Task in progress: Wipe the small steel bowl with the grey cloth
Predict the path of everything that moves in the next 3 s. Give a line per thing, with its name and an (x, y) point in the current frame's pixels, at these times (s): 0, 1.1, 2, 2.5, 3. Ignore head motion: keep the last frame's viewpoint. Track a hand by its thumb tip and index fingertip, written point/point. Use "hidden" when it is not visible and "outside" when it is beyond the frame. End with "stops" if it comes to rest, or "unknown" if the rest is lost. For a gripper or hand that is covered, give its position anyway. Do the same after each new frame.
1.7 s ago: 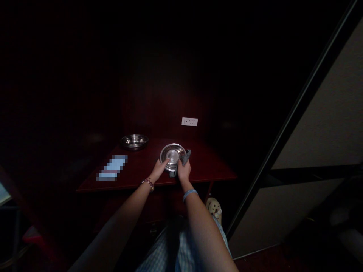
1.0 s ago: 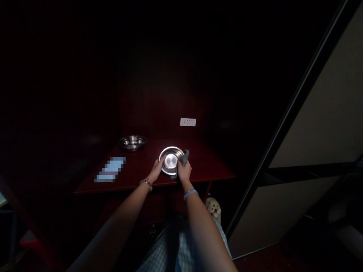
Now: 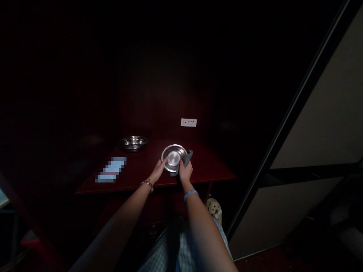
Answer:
left hand: (169, 156)/(170, 154) (173, 163)/(169, 157) stops

